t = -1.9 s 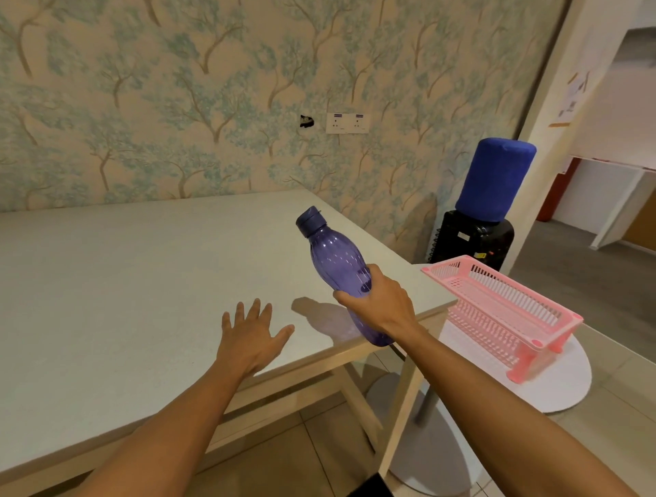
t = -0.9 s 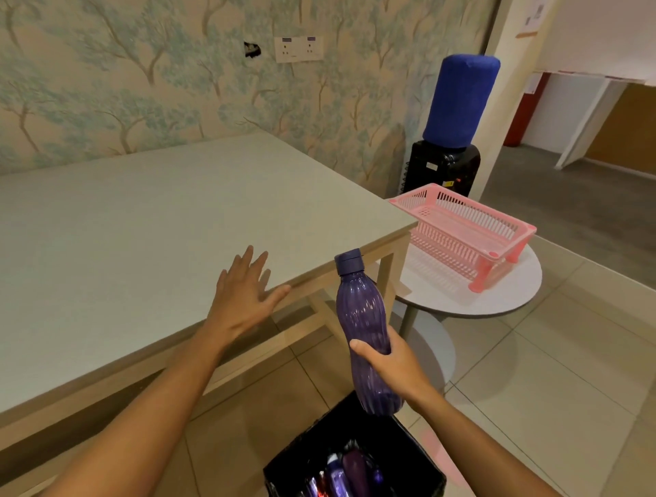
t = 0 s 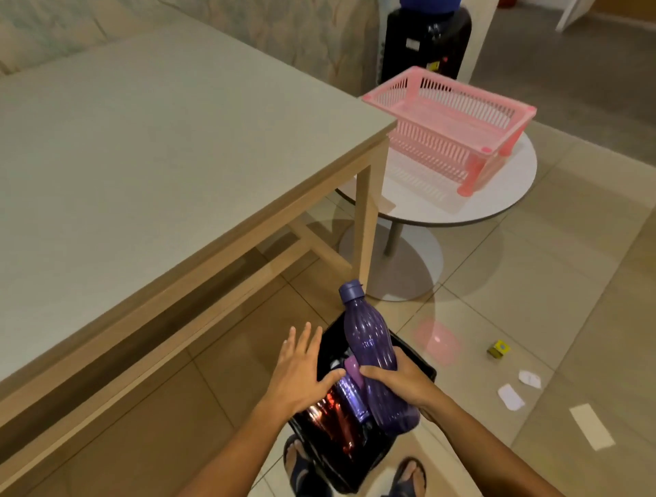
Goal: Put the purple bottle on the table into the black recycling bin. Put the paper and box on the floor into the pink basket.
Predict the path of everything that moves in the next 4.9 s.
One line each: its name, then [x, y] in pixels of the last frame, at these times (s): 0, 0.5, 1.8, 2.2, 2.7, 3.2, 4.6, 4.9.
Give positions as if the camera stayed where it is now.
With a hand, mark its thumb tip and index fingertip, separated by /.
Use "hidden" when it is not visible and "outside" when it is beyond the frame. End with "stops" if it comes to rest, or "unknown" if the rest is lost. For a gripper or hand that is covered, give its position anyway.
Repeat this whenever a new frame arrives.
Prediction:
purple plastic bottle: [376, 359] [365, 406] [367, 383] stops
left hand: [346, 370]/[318, 325] [351, 391]/[331, 366] [350, 395]/[330, 367] [341, 398]/[324, 360] [353, 381]/[343, 342] outside/[439, 442] outside/[643, 431] outside
right hand: [359, 375]/[372, 357] [352, 396]/[363, 406] [360, 404]/[372, 392] [349, 393]/[364, 377] [377, 396]/[392, 383] outside outside outside

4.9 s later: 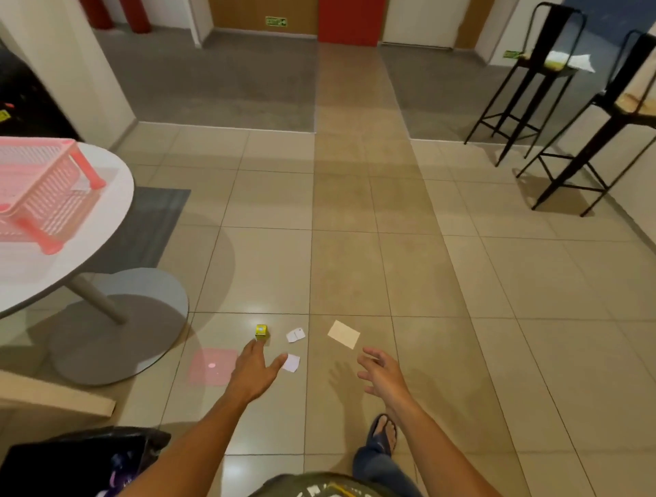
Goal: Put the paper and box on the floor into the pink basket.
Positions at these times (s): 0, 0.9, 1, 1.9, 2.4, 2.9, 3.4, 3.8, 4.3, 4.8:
left hand: [283, 354]/[262, 339] [278, 317]/[251, 321] [273, 312]/[246, 317] [235, 281]/[218, 305] [240, 272]/[221, 295] [263, 296]/[239, 314] [327, 291]/[305, 306] [337, 309]/[315, 319] [321, 346]/[300, 346] [296, 365]/[283, 360]
right hand: [359, 356]/[362, 350] [329, 258]/[327, 254] [319, 256]/[316, 252] [255, 233]/[250, 236] [246, 231]/[241, 233] [294, 252]/[290, 253] [346, 264]/[333, 264] [366, 289]/[352, 286] [358, 323]/[344, 322] [350, 341]/[330, 331]

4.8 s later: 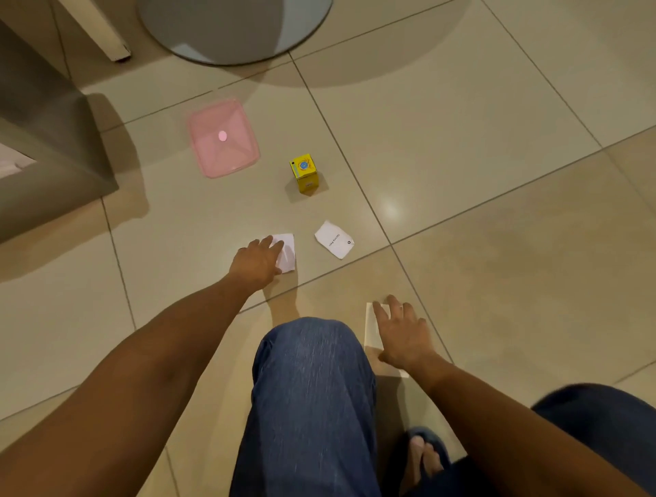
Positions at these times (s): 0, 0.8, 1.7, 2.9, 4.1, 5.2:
plain white paper: [283, 253] [287, 261] [294, 276] hidden hidden hidden
left hand: [278, 270]/[278, 241] [285, 279]/[276, 241] [288, 272]/[285, 265] unknown
right hand: [381, 361]/[381, 306] [363, 365]/[376, 296] [386, 329]/[392, 313] unknown

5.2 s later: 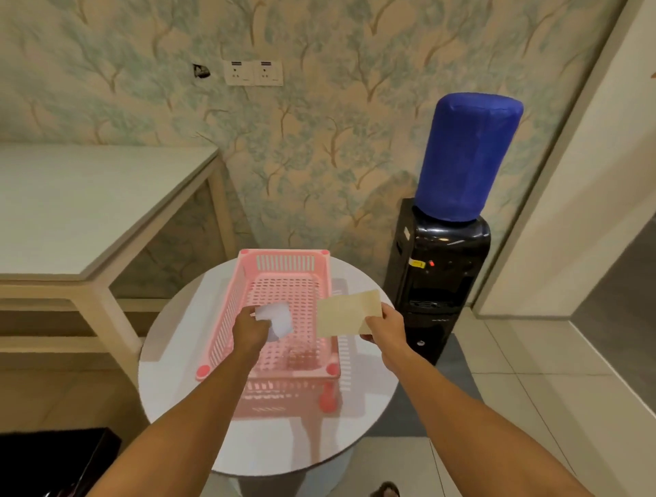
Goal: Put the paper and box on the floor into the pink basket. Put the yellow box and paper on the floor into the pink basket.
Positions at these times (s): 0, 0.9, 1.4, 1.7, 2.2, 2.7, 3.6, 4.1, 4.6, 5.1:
plain white paper: [274, 321] [266, 290] [270, 290] [270, 287] [263, 288] stops
beige paper card: [348, 314] [303, 286] [296, 290] stops
left hand: [267, 326]/[257, 313] [265, 277]/[261, 272] [267, 279]/[261, 275] [268, 281]/[262, 276] [262, 280]/[254, 276] [270, 316]/[257, 311] outside outside outside outside
right hand: [371, 327]/[363, 308] [315, 279]/[312, 268] [309, 271]/[321, 264] [301, 285]/[315, 268] [289, 291]/[290, 281] [305, 314]/[299, 303] outside outside outside outside

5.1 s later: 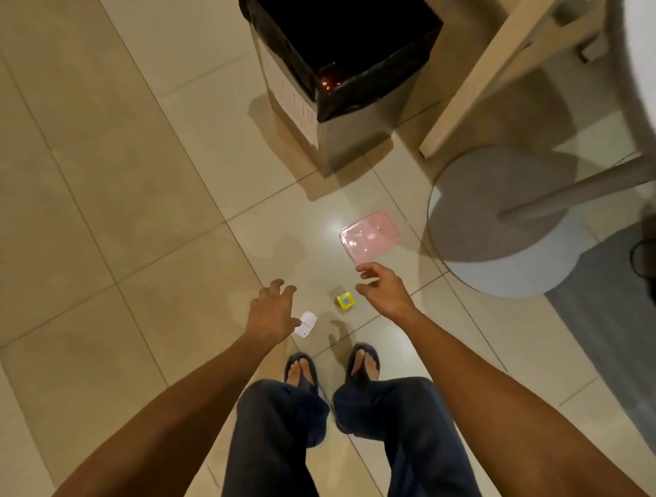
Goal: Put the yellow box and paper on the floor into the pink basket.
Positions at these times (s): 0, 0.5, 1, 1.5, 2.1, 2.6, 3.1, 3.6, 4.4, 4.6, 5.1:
white printed paper tag: [305, 324] [305, 324] [305, 324] [317, 304] [330, 241] [371, 200] [436, 145] outside hidden hidden outside
small yellow box: [344, 301] [344, 301] [340, 301] [340, 288] [351, 246] [395, 208] [465, 184] outside hidden hidden outside
left hand: [300, 323]/[292, 289] [317, 319]/[313, 292] [310, 318]/[313, 303] [314, 298]/[314, 296] [325, 228]/[327, 222] [366, 179]/[374, 180] [420, 113]/[423, 104] outside unknown
right hand: [357, 290]/[355, 274] [338, 305]/[341, 284] [342, 308]/[344, 292] [336, 294]/[347, 279] [343, 255]/[354, 236] [384, 216]/[399, 202] [443, 202]/[469, 172] outside unknown

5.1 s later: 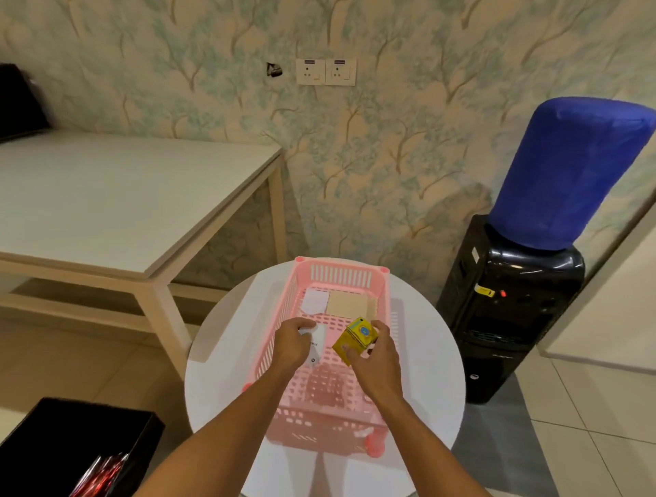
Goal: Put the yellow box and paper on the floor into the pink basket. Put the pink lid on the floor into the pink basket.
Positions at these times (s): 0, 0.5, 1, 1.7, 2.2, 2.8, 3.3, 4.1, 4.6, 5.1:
small yellow box: [356, 340] [341, 337] [347, 333] [345, 333] [345, 333] [345, 333] [345, 333] hidden hidden hidden
left hand: [304, 334]/[311, 324] [303, 334]/[307, 323] [310, 332]/[318, 323] [307, 332]/[308, 324] [246, 399]/[247, 388] outside outside outside outside outside
right hand: [343, 346]/[368, 322] [328, 339]/[350, 325] [336, 335]/[358, 329] [330, 357]/[343, 331] [285, 435]/[285, 409] outside outside outside outside outside

